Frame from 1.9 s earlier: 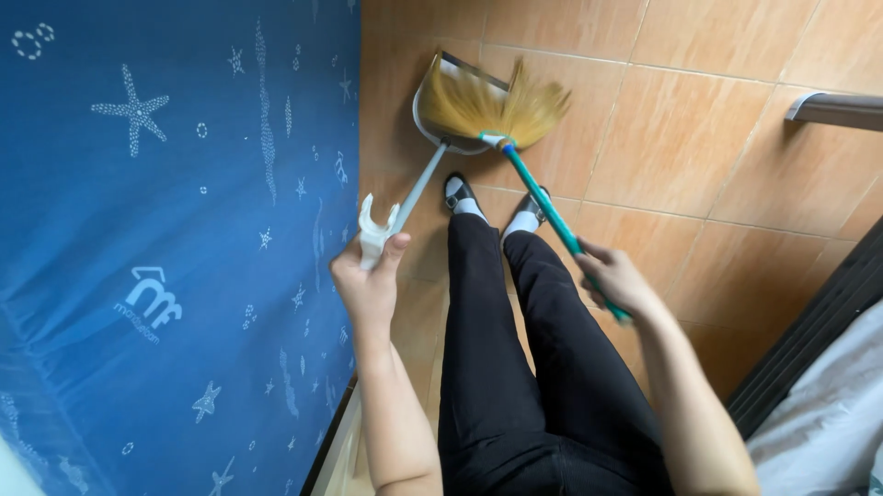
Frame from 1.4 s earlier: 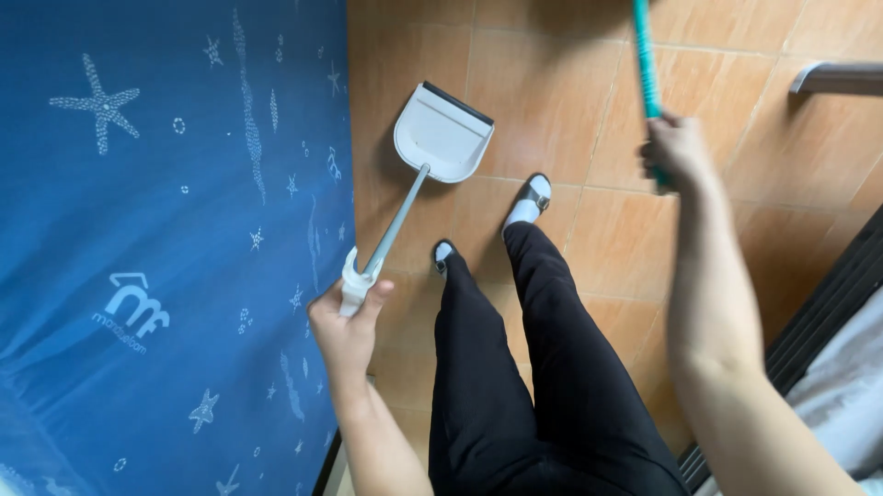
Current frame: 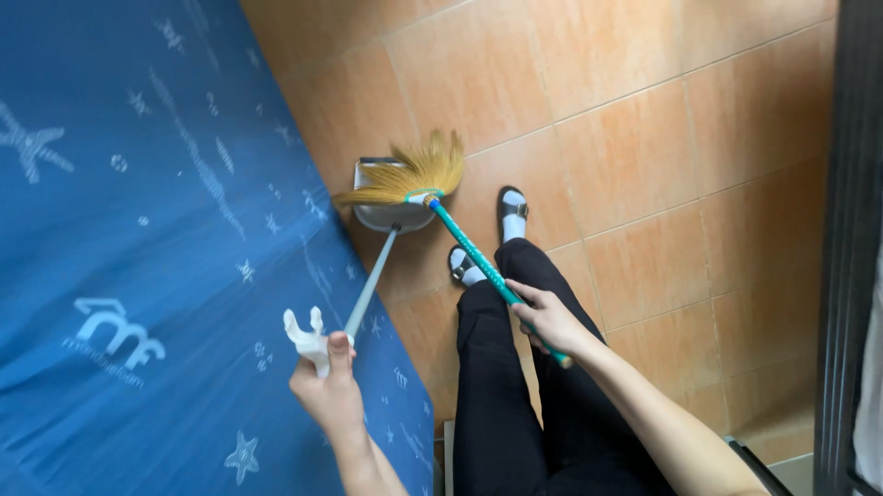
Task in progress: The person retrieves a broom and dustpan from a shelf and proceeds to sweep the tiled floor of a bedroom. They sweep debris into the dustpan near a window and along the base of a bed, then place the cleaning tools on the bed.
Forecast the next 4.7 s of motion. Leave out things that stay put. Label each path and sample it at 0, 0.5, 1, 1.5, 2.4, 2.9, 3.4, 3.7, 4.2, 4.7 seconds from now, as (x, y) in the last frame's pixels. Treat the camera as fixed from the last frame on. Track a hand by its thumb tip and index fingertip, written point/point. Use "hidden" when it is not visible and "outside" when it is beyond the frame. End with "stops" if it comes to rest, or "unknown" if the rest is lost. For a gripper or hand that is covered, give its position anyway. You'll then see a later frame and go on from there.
white long-handled dustpan: (393, 216) (603, 100) outside outside outside outside outside outside outside outside
straw broom with teal handle: (441, 212) (654, 105) (857, 61) outside outside outside outside outside outside outside
left hand: (341, 330)/(345, 343) (669, 318)/(615, 264) (857, 195)/(820, 178) outside outside outside outside outside outside outside
right hand: (514, 307)/(503, 281) (635, 249)/(624, 273) outside unknown

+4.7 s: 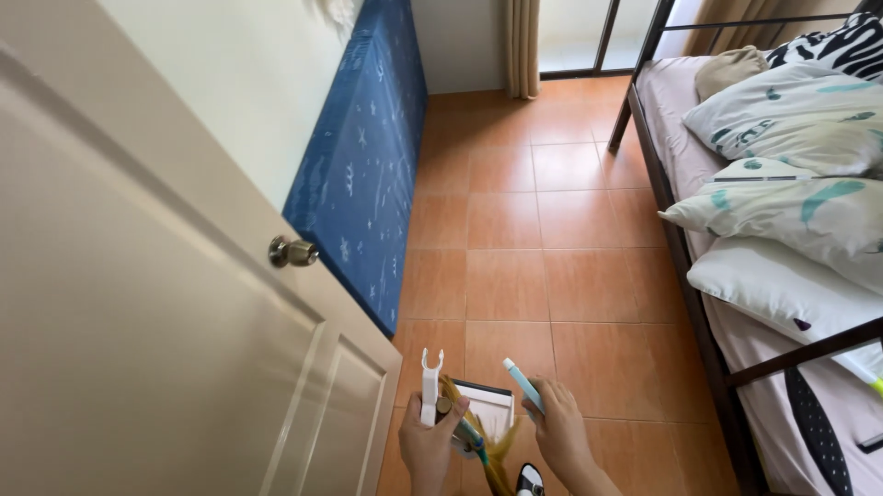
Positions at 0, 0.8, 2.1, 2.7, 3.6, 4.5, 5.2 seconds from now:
white long-handled dustpan: (481, 412) outside outside outside hidden hidden hidden
straw broom with teal handle: (476, 440) outside outside outside hidden hidden hidden
light blue spray bottle: (526, 390) outside outside outside outside outside outside
left hand: (466, 396)/(446, 407) outside outside outside unknown
right hand: (527, 399)/(530, 386) outside outside outside outside unknown

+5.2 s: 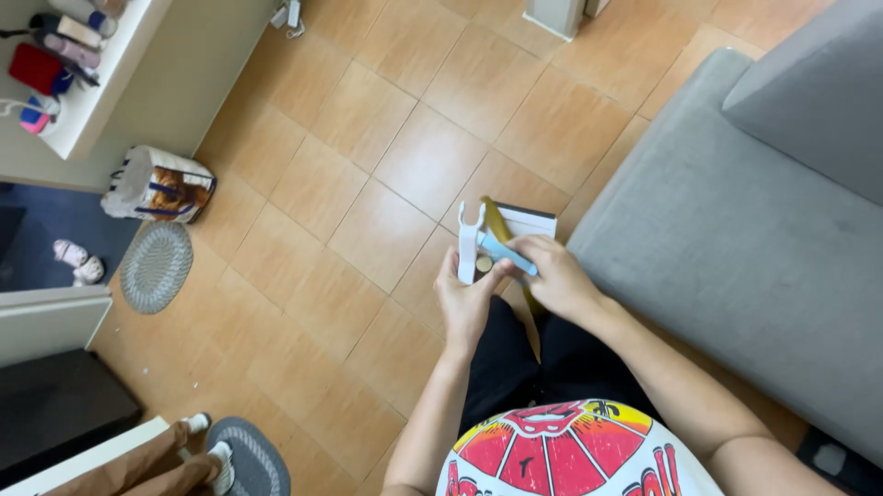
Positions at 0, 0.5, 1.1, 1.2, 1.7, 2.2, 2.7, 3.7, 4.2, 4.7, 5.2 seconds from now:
white long-handled dustpan: (516, 230) (507, 274) (569, 382) (588, 398) (647, 423) (699, 386) (731, 374) (530, 130) outside outside outside
straw broom with teal handle: (502, 248) (500, 303) (570, 419) (593, 434) (659, 442) (709, 406) (745, 349) (583, 64) outside outside outside
light blue spray bottle: (508, 258) (532, 285) (562, 328) (574, 329) (643, 295) (721, 254) (776, 178) (776, 178) (776, 178) (776, 178) hidden
left hand: (510, 258)/(487, 256) (513, 315)/(489, 311) (575, 405)/(549, 398) (597, 416)/(568, 410) (624, 437)/(598, 441) (704, 386)/(670, 385) (746, 338)/(704, 337) (512, 76)/(509, 100) outside outside outside
right hand: (509, 268)/(507, 246) (525, 316)/(529, 297) (590, 422)/(589, 395) (616, 428)/(617, 402) (693, 362)/(700, 344) (781, 267)/(788, 265) (725, 294)/(729, 264) (550, 95)/(557, 74) outside outside outside

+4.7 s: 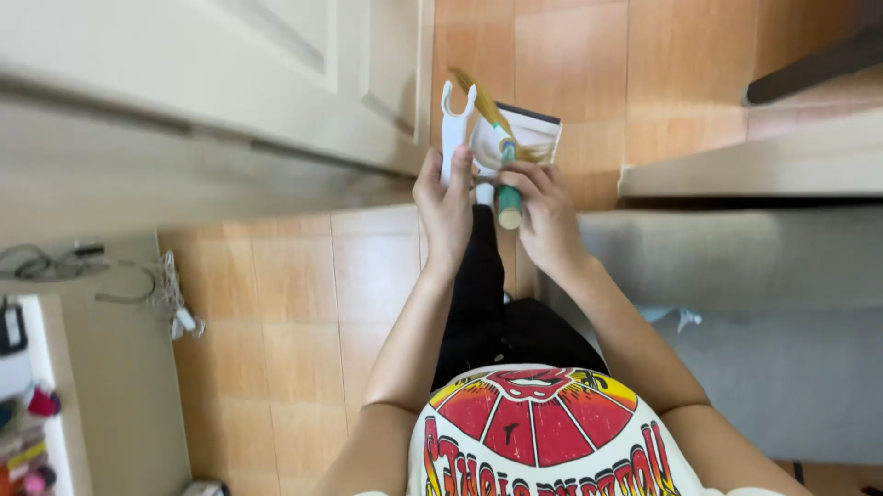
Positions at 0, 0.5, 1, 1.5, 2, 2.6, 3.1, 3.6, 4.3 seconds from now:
white long-handled dustpan: (519, 142) outside outside outside outside outside outside outside outside
straw broom with teal handle: (506, 149) outside outside outside outside outside outside outside outside
left hand: (460, 151)/(464, 173) outside outside outside outside outside outside outside outside
right hand: (512, 201)/(499, 183) outside outside outside outside outside outside outside outside

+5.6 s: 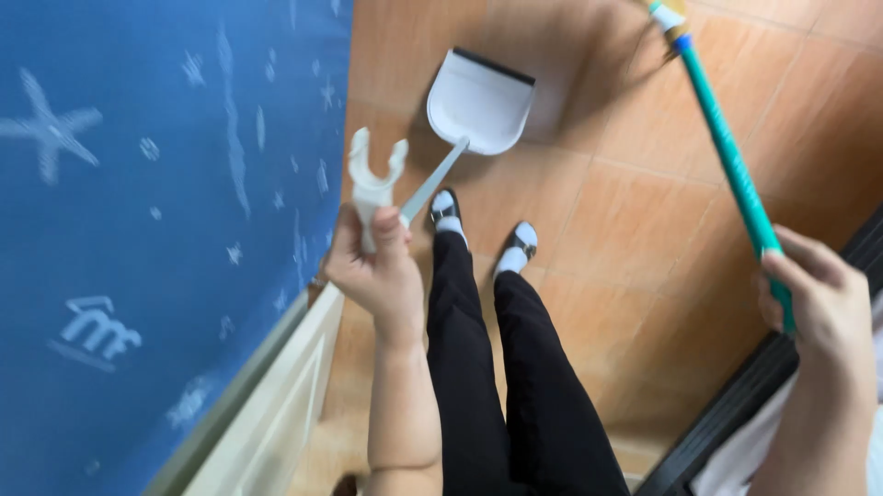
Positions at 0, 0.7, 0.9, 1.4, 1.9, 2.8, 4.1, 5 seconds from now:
white long-handled dustpan: (477, 112) outside outside outside hidden hidden hidden hidden
straw broom with teal handle: (693, 69) (501, 71) outside outside outside outside outside outside
left hand: (400, 204)/(397, 213) (383, 13)/(376, 57) outside outside unknown
right hand: (761, 254)/(761, 234) (574, 242)/(573, 223) (699, 210)/(705, 186) outside outside outside outside outside

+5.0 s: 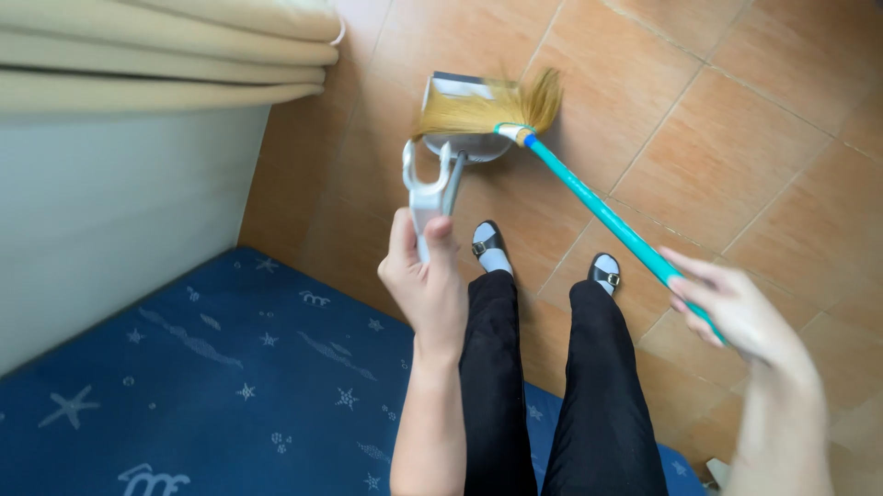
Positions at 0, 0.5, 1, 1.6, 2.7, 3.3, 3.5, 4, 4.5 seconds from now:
white long-handled dustpan: (466, 138) (674, 130) (875, 172) outside outside outside outside outside outside
straw broom with teal handle: (541, 150) (780, 120) (745, 184) outside outside outside outside (877, 381) outside
left hand: (444, 215)/(448, 233) (629, 214)/(605, 230) (784, 283)/(719, 288) outside outside outside outside outside outside
right hand: (676, 281)/(665, 249) (764, 197)/(760, 193) (824, 383)/(809, 347) outside (806, 363)/(801, 366) outside outside (769, 470)/(768, 449) outside

